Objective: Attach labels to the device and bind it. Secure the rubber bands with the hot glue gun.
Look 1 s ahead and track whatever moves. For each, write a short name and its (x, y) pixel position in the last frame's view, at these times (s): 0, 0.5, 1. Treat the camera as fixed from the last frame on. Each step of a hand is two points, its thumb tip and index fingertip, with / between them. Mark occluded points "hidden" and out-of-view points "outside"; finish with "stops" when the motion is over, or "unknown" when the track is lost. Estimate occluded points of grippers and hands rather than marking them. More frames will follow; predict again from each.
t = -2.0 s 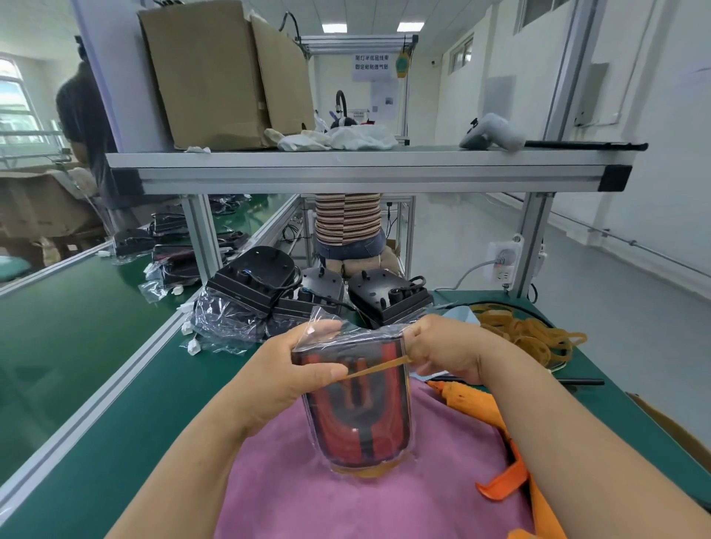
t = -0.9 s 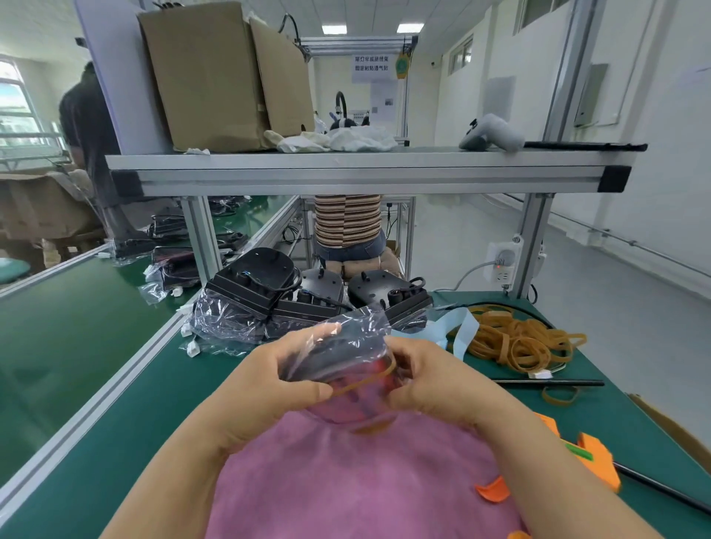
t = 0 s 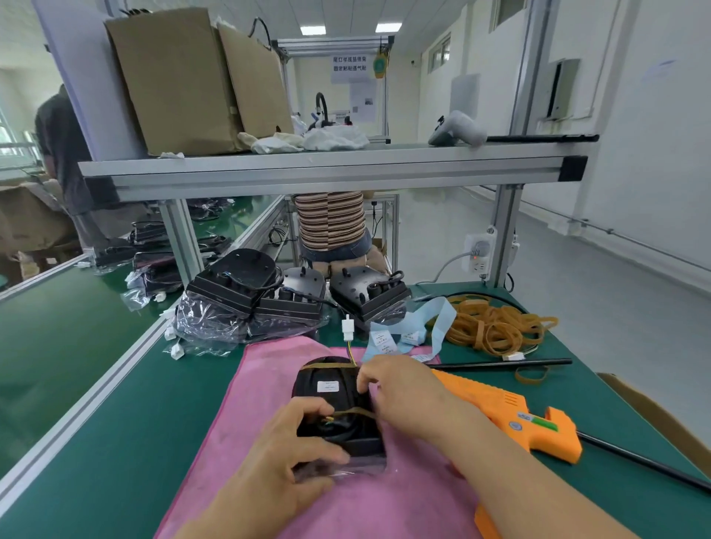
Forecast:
left hand: (339, 479)/(348, 460) (353, 494)/(334, 506) (303, 459)/(319, 443)
right hand: (381, 390)/(357, 387) (465, 444)/(514, 440) (490, 437)/(518, 436)

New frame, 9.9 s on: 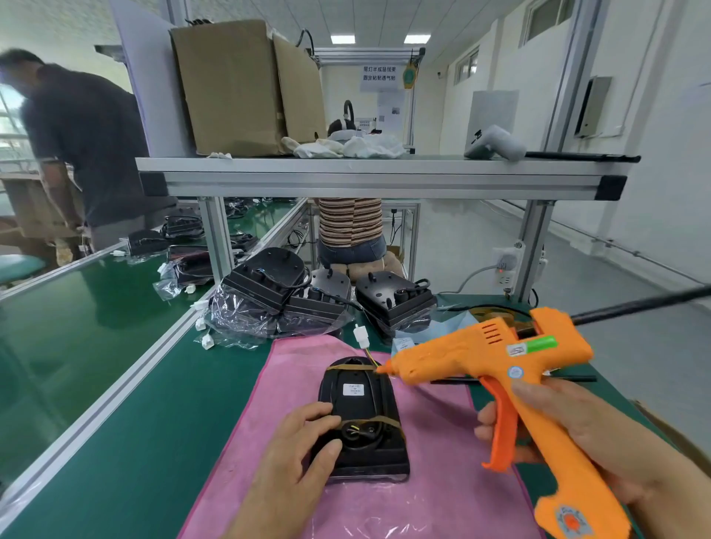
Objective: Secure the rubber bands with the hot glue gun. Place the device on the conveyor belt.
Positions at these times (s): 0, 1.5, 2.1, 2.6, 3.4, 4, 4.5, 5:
black and red tail light with label and rubber bands: (362, 419) (353, 418) (269, 372) (9, 402) outside outside outside hidden

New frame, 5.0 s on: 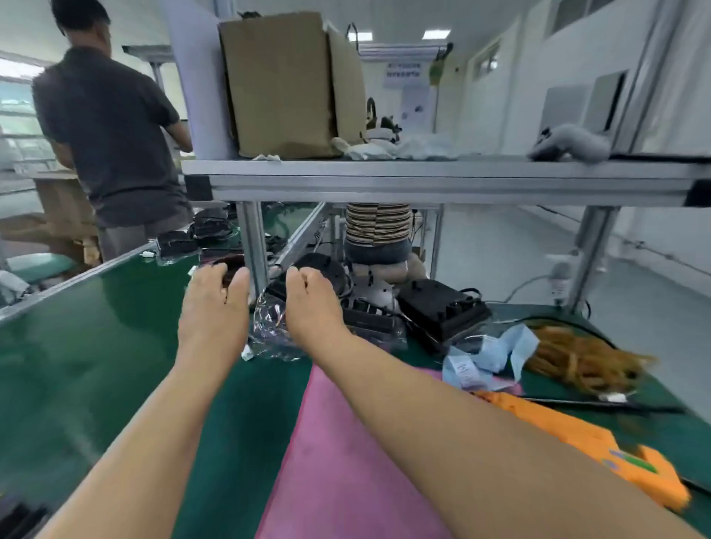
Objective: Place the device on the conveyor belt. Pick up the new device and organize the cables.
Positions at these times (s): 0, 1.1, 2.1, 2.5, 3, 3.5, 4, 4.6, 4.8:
black tail light with loose cable: (317, 278) (301, 277) (450, 467) (445, 474) (430, 470) (422, 471) (420, 472) (435, 482) (437, 485)
left hand: (241, 272)/(236, 278) (294, 272)/(283, 274) (450, 478)/(423, 472) (441, 343)/(442, 358) (414, 358)/(421, 369) (433, 364)/(437, 372) (358, 374)/(371, 380) (413, 487)/(413, 489) (419, 506)/(424, 507)
right hand: (291, 270)/(289, 291) (316, 278)/(304, 296) (476, 419)/(468, 391) (473, 423)/(456, 384) (459, 422)/(451, 397) (449, 433)/(457, 395) (457, 432)/(447, 403) (453, 419)/(449, 400) (452, 416)/(449, 404)

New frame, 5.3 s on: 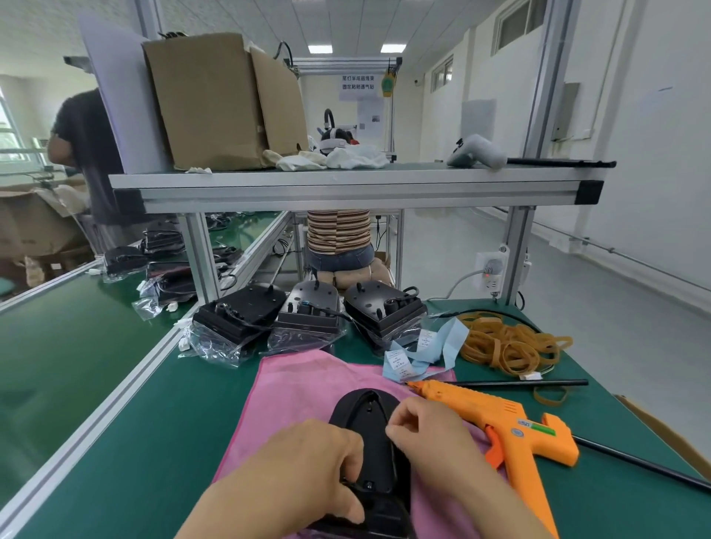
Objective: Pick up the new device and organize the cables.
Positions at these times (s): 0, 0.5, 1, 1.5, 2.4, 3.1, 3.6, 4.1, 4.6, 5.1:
black tail light with loose cable: (367, 465) (362, 463) (360, 461) (363, 459) (361, 457) (357, 458) (354, 455) stops
left hand: (363, 514)/(355, 478) (361, 495)/(376, 462) (344, 482)/(366, 477) (382, 502)/(362, 462) (385, 481)/(362, 463) (360, 423)/(350, 430) (341, 392)/(350, 372) (340, 390)/(346, 369) (347, 392)/(355, 376) (341, 387)/(336, 366)
right hand: (389, 429)/(387, 428) (386, 465)/(386, 463) (387, 467)/(376, 460) (380, 474)/(386, 458) (388, 433)/(388, 438) (372, 435)/(388, 417) (378, 401)/(373, 403) (368, 404)/(365, 398) (379, 400)/(384, 405) (431, 349)/(426, 341)

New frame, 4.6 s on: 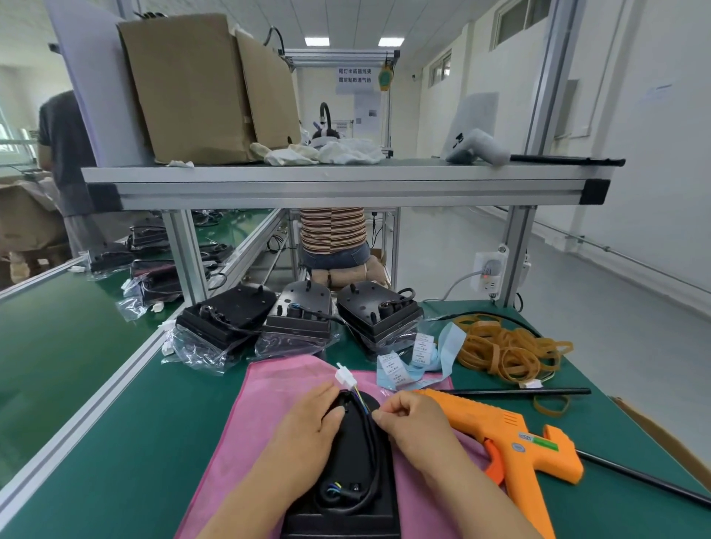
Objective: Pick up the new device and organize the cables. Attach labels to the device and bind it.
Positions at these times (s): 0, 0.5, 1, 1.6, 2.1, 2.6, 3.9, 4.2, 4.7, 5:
black tail light with loose cable: (348, 469) (347, 466) (345, 465) (339, 471) (340, 476) (338, 480) (353, 476) (354, 475) (354, 476) (355, 469)
left hand: (338, 403)/(347, 385) (331, 398)/(327, 374) (332, 400)/(347, 399) (316, 409)/(330, 405) (328, 432)/(332, 432) (326, 432)/(334, 422) (360, 446)/(401, 433) (381, 446)/(386, 463) (373, 453)/(374, 458) (383, 455)/(382, 455)
right hand: (372, 412)/(377, 417) (428, 356)/(422, 347) (442, 360)/(435, 360) (348, 502)/(339, 482) (346, 510)/(334, 474) (405, 447)/(359, 474) (391, 484)/(397, 475) (399, 460)/(398, 469) (384, 466)/(393, 452) (386, 450)/(391, 446)

